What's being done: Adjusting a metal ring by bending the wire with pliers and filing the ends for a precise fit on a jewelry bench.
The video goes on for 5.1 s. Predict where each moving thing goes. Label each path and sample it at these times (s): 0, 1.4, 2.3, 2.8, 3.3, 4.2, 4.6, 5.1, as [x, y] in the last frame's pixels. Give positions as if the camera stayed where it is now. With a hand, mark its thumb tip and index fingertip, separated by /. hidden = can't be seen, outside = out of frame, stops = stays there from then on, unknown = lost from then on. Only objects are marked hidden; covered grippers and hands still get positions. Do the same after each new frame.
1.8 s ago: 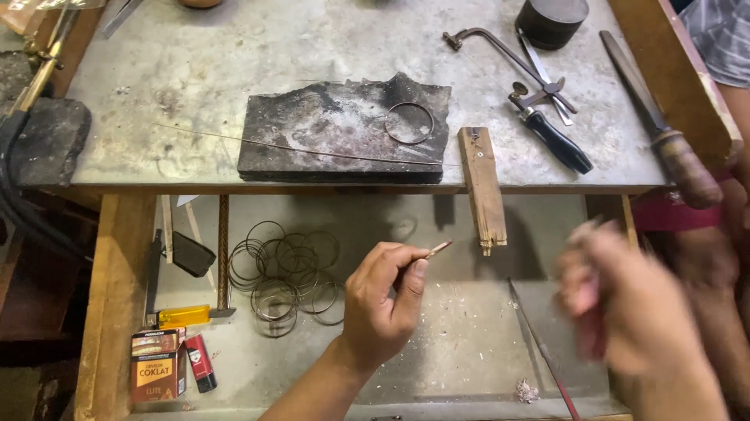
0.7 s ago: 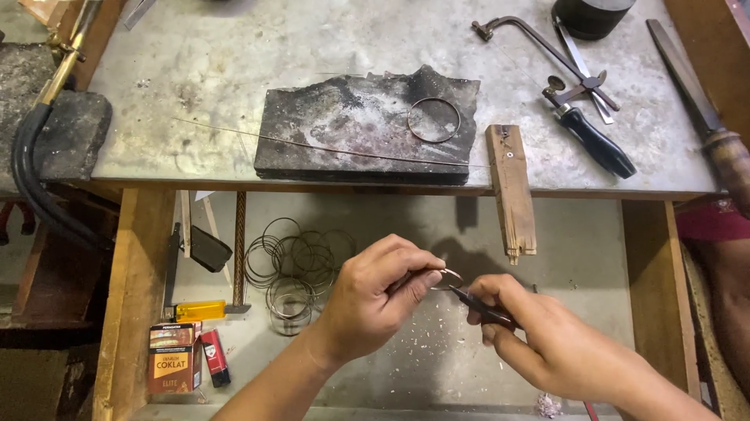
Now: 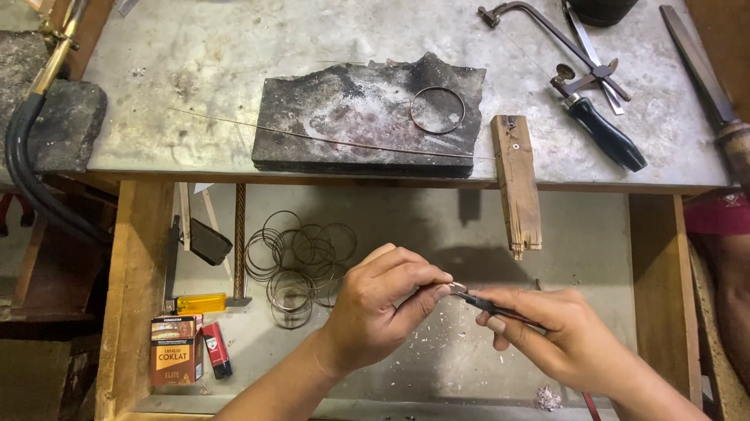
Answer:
thin metal wire ring: [450, 288] [455, 303] [456, 293] [459, 289] [459, 297] [461, 293] [462, 295] [462, 302]
left hand: [447, 288]/[446, 281] [453, 302]/[459, 298] [450, 298]/[454, 289] [453, 302]/[455, 293] [457, 306]/[457, 298] [449, 298]/[451, 291] [450, 303]/[458, 296] [453, 306]/[463, 299]
right hand: [493, 324]/[468, 293] [492, 329]/[478, 307] [503, 324]/[481, 296] [499, 324]/[478, 299] [498, 327]/[477, 305] [498, 313]/[484, 285] [499, 315]/[489, 288] [503, 309]/[500, 292]

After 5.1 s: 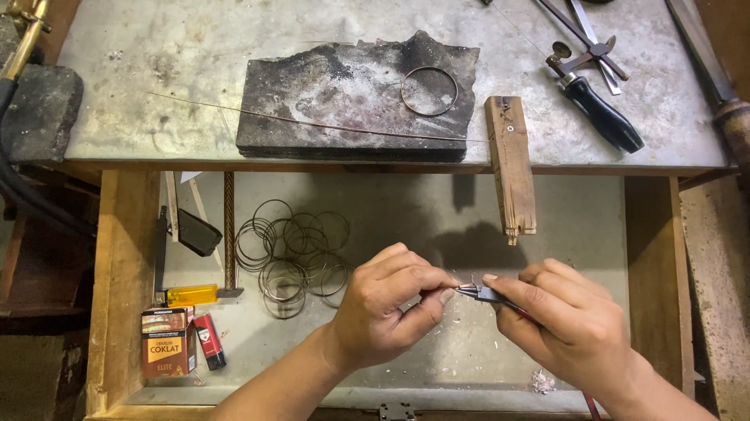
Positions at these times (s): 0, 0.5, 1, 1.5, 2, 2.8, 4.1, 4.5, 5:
thin metal wire ring: [455, 288] [454, 278] [451, 286] [451, 288] [451, 291] [450, 271] [456, 281] [455, 284] [451, 273]
red-handled pliers: [505, 301] [503, 289] [500, 290] [500, 290] [502, 296] [513, 302] [514, 304] [514, 301] [528, 287]
left hand: [445, 291]/[455, 285] [445, 287]/[446, 280] [446, 288]/[446, 283] [444, 284]/[446, 282] [444, 288]/[448, 284] [447, 288]/[449, 283] [452, 289]/[456, 285] [451, 286]/[449, 283] [444, 280]/[442, 276]
right hand: [496, 294]/[493, 277] [510, 279]/[498, 267] [507, 281]/[497, 272] [504, 281]/[497, 272] [502, 289]/[499, 277] [495, 308]/[480, 287] [501, 313]/[477, 295] [498, 311]/[475, 289] [520, 299]/[502, 264]

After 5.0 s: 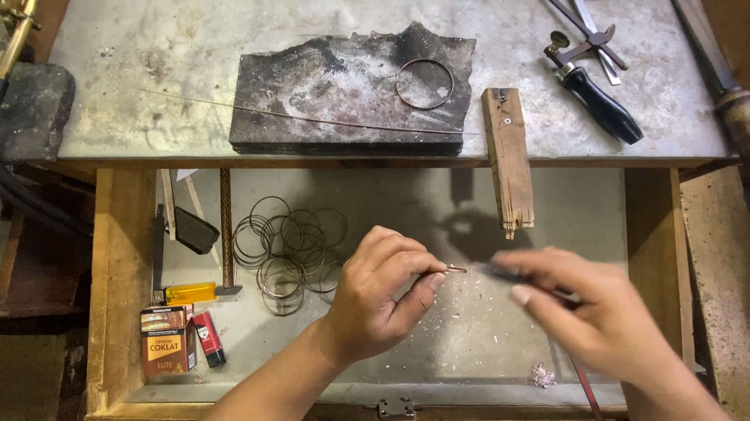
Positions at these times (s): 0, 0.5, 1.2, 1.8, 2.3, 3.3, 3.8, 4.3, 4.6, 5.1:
thin metal wire ring: [448, 269] [434, 254] [463, 285] [463, 289] [465, 290] [465, 291] [451, 285] [463, 298] [479, 305] [478, 278]
red-handled pliers: [525, 282] [574, 115] [595, 107] stops
left hand: [440, 276]/[438, 272] [435, 268]/[429, 262] [453, 294]/[452, 284] [455, 301]/[456, 293] [456, 303]/[456, 295] [460, 301]/[456, 296] [447, 281]/[456, 278] [458, 294]/[469, 293] [456, 293]/[470, 298] [453, 298]/[460, 301]
right hand: [518, 294]/[499, 259] [573, 130]/[578, 107] [476, 298]/[470, 279] [478, 302]/[474, 294] [479, 303]/[475, 293] [476, 300]/[472, 292] [485, 273]/[468, 254] [477, 279]/[467, 274] [484, 278]/[472, 275] [519, 273]/[493, 254]

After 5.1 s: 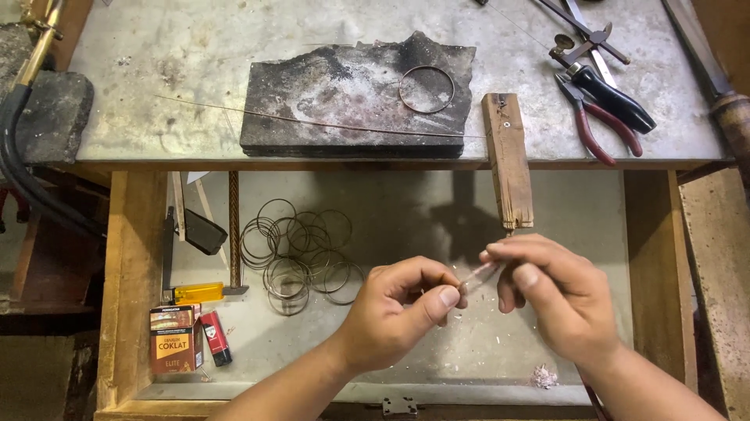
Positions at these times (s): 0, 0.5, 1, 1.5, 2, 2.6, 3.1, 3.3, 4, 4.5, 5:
thin metal wire ring: [478, 276] [468, 281] [467, 276] [452, 283] [462, 282] [476, 309] [476, 274] [470, 282] [468, 279] [466, 282] [458, 284]
left hand: [454, 294]/[460, 298] [460, 300]/[468, 292] [461, 301]/[463, 290] [446, 279]/[444, 264] [475, 313]/[464, 252] [480, 349]/[478, 271] [459, 301]/[458, 268] [457, 295]/[462, 281] [453, 296]/[460, 287] [457, 297]/[458, 288] [454, 290]/[458, 279]
right hand: [518, 271]/[492, 253] [493, 288]/[481, 287] [492, 288]/[482, 285] [464, 310]/[464, 299] [472, 309]/[469, 301] [495, 303]/[486, 278] [494, 296]/[495, 283] [483, 297]/[486, 283] [480, 289]/[480, 281] [482, 293]/[479, 284] [499, 297]/[480, 275]

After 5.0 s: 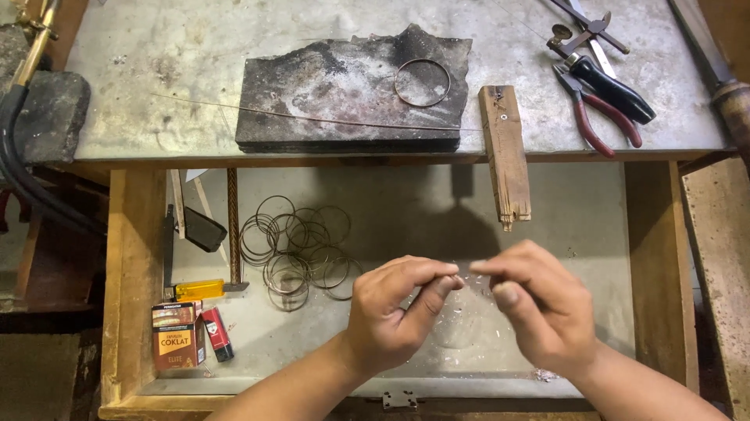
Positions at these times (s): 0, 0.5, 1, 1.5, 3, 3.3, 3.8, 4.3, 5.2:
thin metal wire ring: [455, 278] [462, 293] [476, 290] [483, 300] [463, 279] [466, 278] [464, 278] [463, 265] [450, 285]
left hand: [451, 284]/[454, 274] [458, 290]/[469, 287] [452, 290]/[480, 283] [458, 282]/[469, 291] [446, 291]/[454, 292] [452, 289]/[452, 291] [451, 289]/[450, 294] [442, 269]/[443, 255] [442, 269]/[442, 253]
right hand: [496, 291]/[478, 269] [476, 278]/[467, 264] [483, 265]/[471, 269] [486, 271]/[469, 264] [484, 284]/[472, 282] [487, 282]/[479, 280] [484, 286]/[477, 282] [493, 277]/[485, 270] [458, 308]/[455, 299]

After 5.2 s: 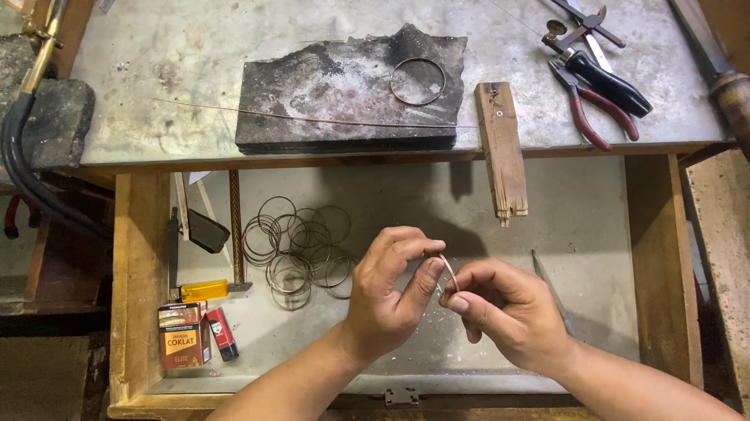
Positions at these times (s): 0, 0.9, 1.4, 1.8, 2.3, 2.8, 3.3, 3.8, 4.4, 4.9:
thin metal wire ring: [448, 280] [443, 278] [454, 273] [449, 285] [454, 296] [469, 286] [473, 276] [461, 271] [462, 289] hidden
left hand: [439, 263]/[440, 247] [443, 275]/[439, 260] [434, 265]/[439, 255] [438, 266]/[447, 254] [459, 299]/[477, 279] [457, 293]/[478, 295] [444, 267]/[456, 276] [443, 288]/[446, 286] [468, 320]/[458, 323] [367, 224]/[343, 196]
right hand: [457, 302]/[454, 294] [447, 309]/[450, 300] [483, 277]/[473, 273] [490, 268]/[475, 247] [468, 271]/[457, 261] [472, 264]/[465, 270] [482, 253]/[459, 250] [479, 254]/[459, 253] [471, 262]/[450, 244] [467, 264]/[452, 251]

